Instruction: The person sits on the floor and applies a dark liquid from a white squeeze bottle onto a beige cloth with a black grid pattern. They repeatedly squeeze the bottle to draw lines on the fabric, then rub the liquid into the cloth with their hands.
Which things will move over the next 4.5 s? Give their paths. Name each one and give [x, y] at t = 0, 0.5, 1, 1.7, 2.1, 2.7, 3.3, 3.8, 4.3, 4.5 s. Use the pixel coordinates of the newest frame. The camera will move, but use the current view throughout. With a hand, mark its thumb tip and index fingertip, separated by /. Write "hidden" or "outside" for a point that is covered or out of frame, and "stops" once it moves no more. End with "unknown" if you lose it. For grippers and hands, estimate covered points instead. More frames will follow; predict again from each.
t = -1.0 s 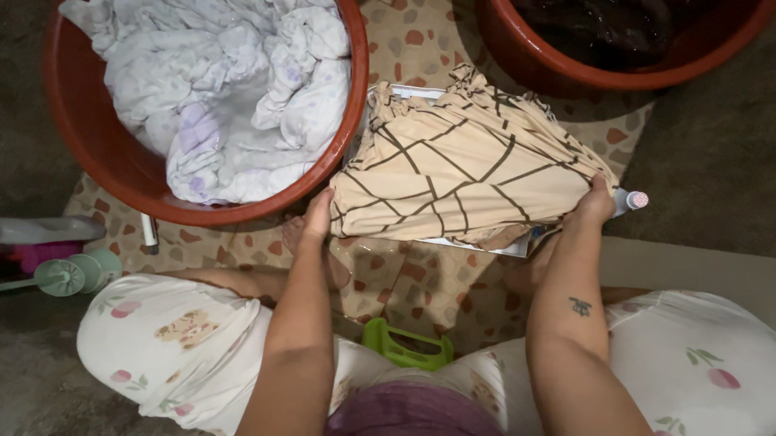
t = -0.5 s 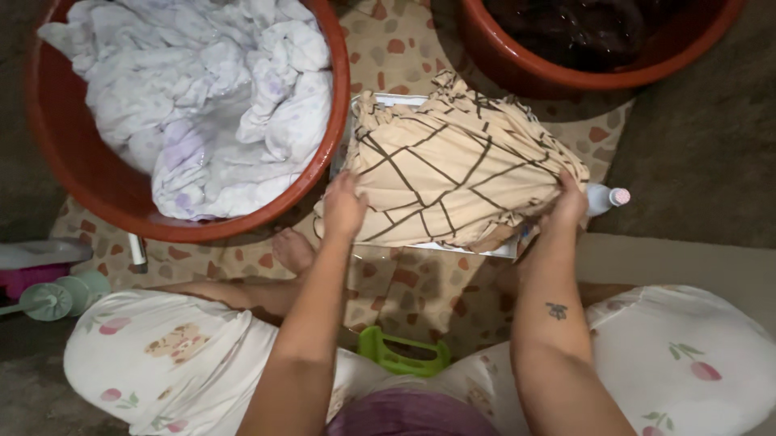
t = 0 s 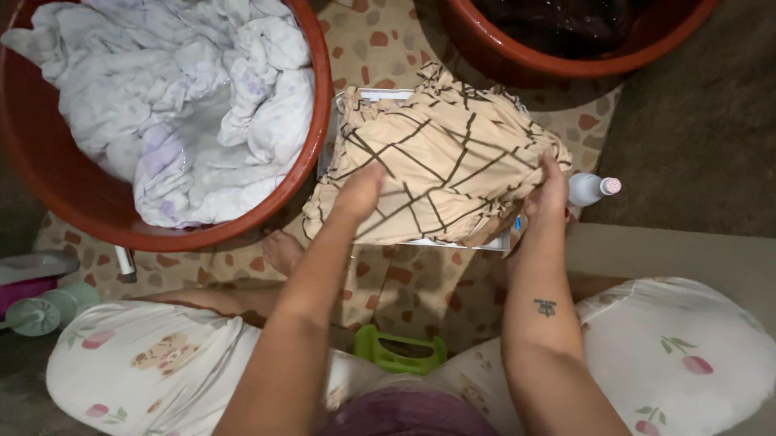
beige cloth with black grid pattern: [439, 163] [448, 156] [430, 157] [424, 154] [412, 155] [401, 162] stops
white squeeze bottle with red label: [588, 189] [588, 189] [588, 189] [448, 135] [460, 142] [401, 133] [396, 134] [385, 134] [381, 125] [374, 126]
left hand: [382, 181]/[381, 174] [379, 99]/[384, 78] [333, 197]/[306, 190] [344, 197]/[334, 192] [315, 192]/[323, 191] [296, 189]/[296, 187] [293, 189]/[292, 191] [292, 190]/[292, 192] stops
right hand: [546, 152]/[537, 149] [556, 139]/[554, 140] [586, 191]/[576, 174] [469, 136]/[446, 128] [475, 148]/[458, 141] [408, 140]/[418, 117] [398, 139]/[414, 119] [387, 139]/[404, 118] [383, 132]/[401, 109] [377, 132]/[393, 110]

